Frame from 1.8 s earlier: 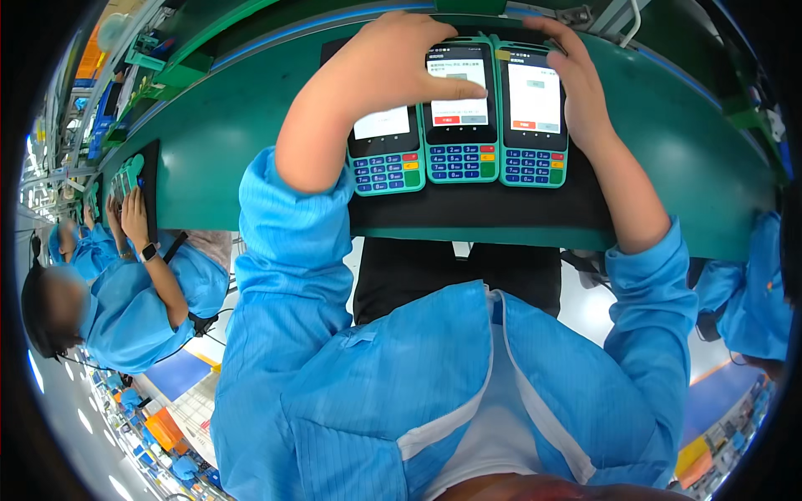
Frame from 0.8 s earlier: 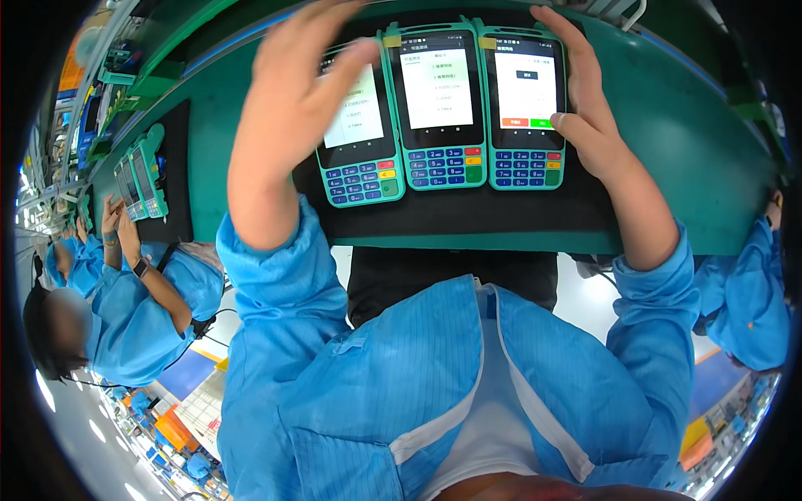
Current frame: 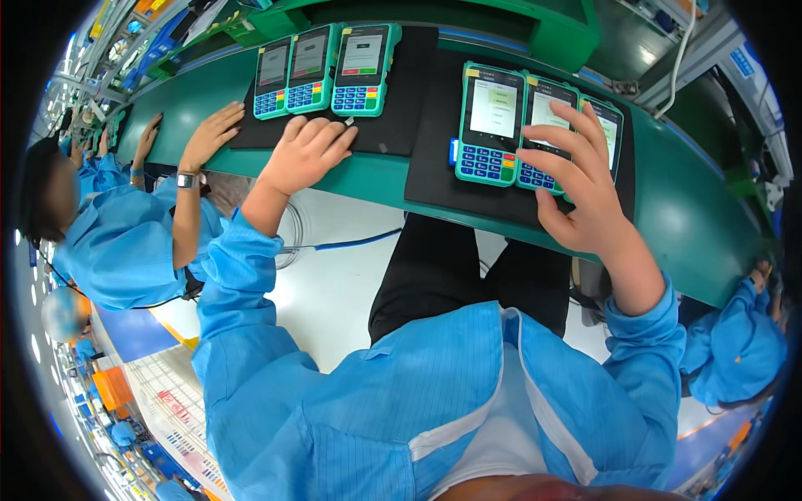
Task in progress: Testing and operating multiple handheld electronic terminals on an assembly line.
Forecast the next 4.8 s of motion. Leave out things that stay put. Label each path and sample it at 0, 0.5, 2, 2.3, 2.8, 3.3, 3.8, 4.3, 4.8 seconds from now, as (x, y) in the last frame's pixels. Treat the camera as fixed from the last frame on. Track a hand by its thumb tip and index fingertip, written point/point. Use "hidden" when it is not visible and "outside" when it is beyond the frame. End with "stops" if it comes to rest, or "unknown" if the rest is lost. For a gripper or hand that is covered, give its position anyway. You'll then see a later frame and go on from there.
black mat: (520, 144) (520, 144) (683, 206) (677, 194) stops
black mat: (338, 94) (318, 113) (515, 147) (507, 144) stops
teal payment terminal: (489, 125) (489, 125) (676, 192) (671, 183) (671, 183) (671, 183) (671, 183) hidden hidden
teal payment terminal: (546, 133) (546, 133) (698, 202) (694, 192) (694, 192) (694, 192) hidden hidden hidden
teal payment terminal: (601, 145) (601, 145) (716, 210) (710, 201) (710, 201) (710, 201) hidden hidden hidden
teal payment terminal: (272, 79) (239, 114) (513, 106) (500, 79) (484, 76) (476, 77) stops
teal payment terminal: (311, 69) (284, 96) (534, 119) (525, 106) stops
teal payment terminal: (362, 70) (325, 106) (610, 139) (615, 111) (580, 95) (572, 90) stops
left hand: (345, 151)/(354, 129) (325, 176)/(343, 152) (470, 118)/(449, 93) (484, 55)/(446, 34) (498, 72)/(470, 17) (485, 68)/(463, 20) (487, 68)/(472, 21) (482, 65)/(467, 23) (478, 60)/(463, 25)
right hand: (555, 189)/(524, 162) (498, 244)/(464, 239) (648, 180)/(671, 148) (630, 116)/(636, 97) (557, 96)/(603, 65) (593, 110)/(609, 77) (562, 95)/(550, 63) (604, 105)/(589, 80) (582, 93)/(571, 70)

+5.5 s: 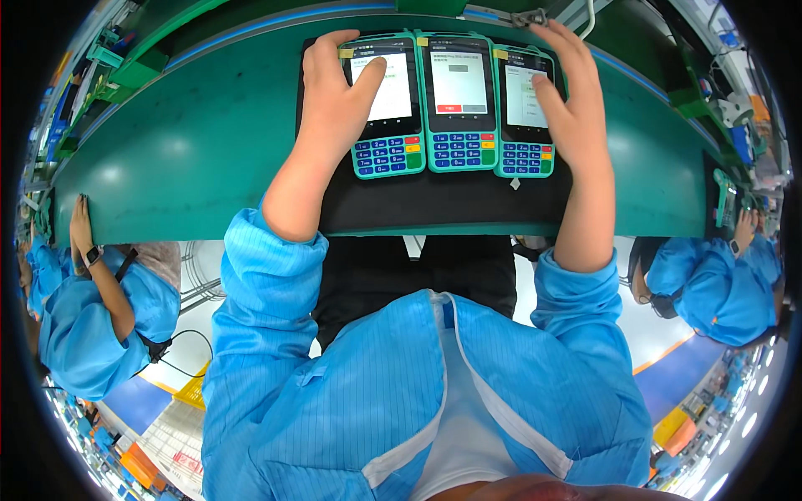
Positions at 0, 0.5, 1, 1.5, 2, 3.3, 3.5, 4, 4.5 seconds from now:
left hand: (381, 64)/(353, 36) (396, 58)/(364, 29) outside/(376, 13) (382, 14)/(400, 15) (396, 37)/(407, 17) (386, 52)/(404, 19) (387, 46)/(407, 18) (405, 30)/(419, 7) (446, 79)/(473, 51)
right hand: (538, 78)/(536, 36) (562, 59)/(542, 35) (560, 42)/(539, 32) (547, 35)/(527, 27) (543, 51)/(526, 32) (537, 64)/(538, 13) (539, 65)/(538, 18) (541, 70)/(536, 22) (542, 67)/(539, 16)

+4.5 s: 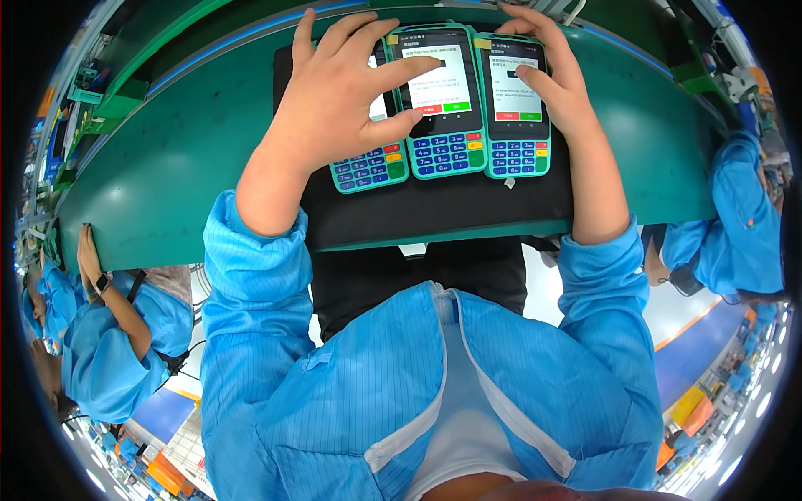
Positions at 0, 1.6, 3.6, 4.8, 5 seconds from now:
left hand: (404, 104)/(432, 65) (336, 85)/(349, 43) stops

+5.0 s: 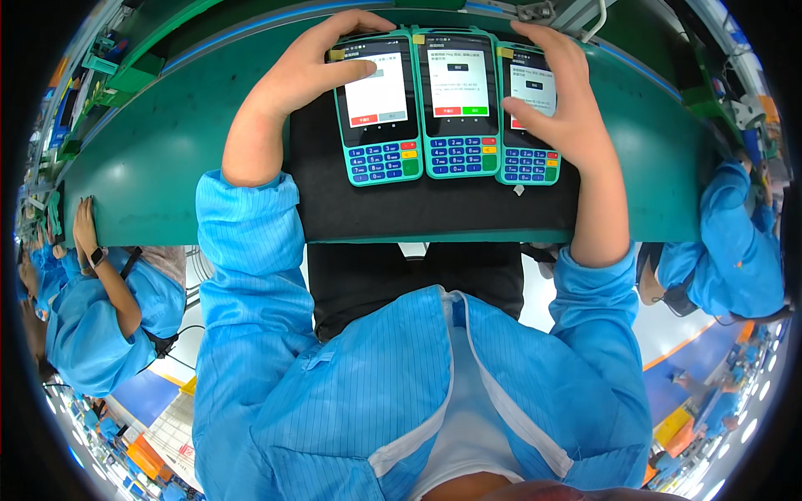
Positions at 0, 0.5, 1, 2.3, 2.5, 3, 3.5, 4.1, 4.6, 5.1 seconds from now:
left hand: (368, 69)/(383, 31) (368, 71)/(385, 29) (366, 77)/(385, 23) (357, 81)/(381, 36) (358, 82)/(381, 36) (358, 82)/(382, 36) (357, 81)/(384, 34) (360, 79)/(384, 34) (370, 99)/(388, 33) (368, 113)/(390, 31)
right hand: (515, 96)/(521, 32) (538, 113)/(533, 36) (556, 120)/(540, 43) (575, 45)/(532, 34) (574, 47)/(531, 35) (573, 49)/(531, 34) (573, 48)/(531, 33) stops

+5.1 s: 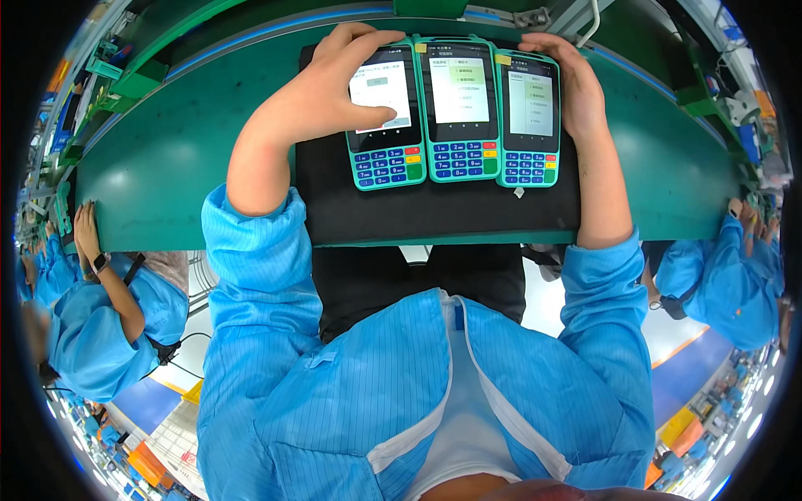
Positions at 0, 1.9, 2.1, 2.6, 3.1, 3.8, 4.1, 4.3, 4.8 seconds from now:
black mat: (441, 145) (441, 145) (441, 145) (437, 138) (468, 137) (663, 169) (663, 172) (661, 169) (670, 165)
teal payment terminal: (382, 115) (382, 115) (382, 115) (382, 115) (426, 117) (673, 165) (673, 168) (672, 168) (682, 160)
teal payment terminal: (460, 109) (460, 109) (460, 109) (458, 113) (493, 119) (698, 186) (697, 191) (697, 189) (707, 182)
teal payment terminal: (529, 119) (529, 119) (529, 119) (527, 125) (546, 133) (711, 198) (710, 205) (710, 204) (721, 193)
left hand: (378, 114)/(400, 38) (380, 121)/(401, 45) (350, 101)/(365, 34) (234, 23)/(244, 25) (193, 74)/(204, 75) (218, 62)/(226, 63) (222, 55)/(232, 55) (225, 54)/(234, 52) (233, 50)/(241, 51)
right hand: (564, 50)/(528, 38) (568, 53)/(530, 40) (561, 42)/(522, 24) (271, 190)/(270, 153) (313, 177)/(309, 134) (635, 178)/(635, 142) (632, 182)/(642, 152) (632, 185)/(650, 166) (647, 188)/(659, 172)

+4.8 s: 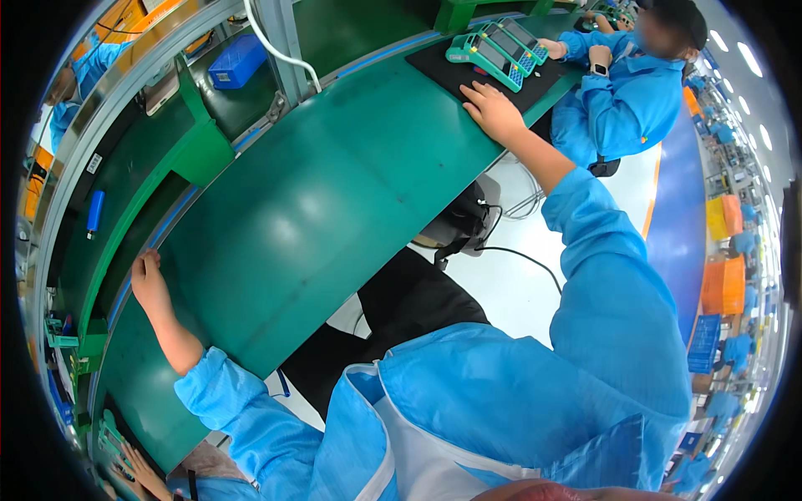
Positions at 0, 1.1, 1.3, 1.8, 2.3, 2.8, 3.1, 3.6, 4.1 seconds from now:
left hand: (146, 254)/(152, 252) (189, 251)/(196, 245) (178, 255)/(189, 255) (173, 258)/(176, 255) (177, 255)/(179, 251) (183, 257)/(183, 248) (175, 260)/(174, 251) (177, 261)/(177, 249) (190, 254)/(188, 242)
right hand: (465, 105)/(463, 86) (220, 268)/(218, 265) (195, 255)/(200, 261) (198, 222)/(201, 228) (200, 245)/(197, 227) (203, 254)/(196, 231) (206, 257)/(193, 229) (206, 260)/(194, 231) (208, 266)/(191, 237)

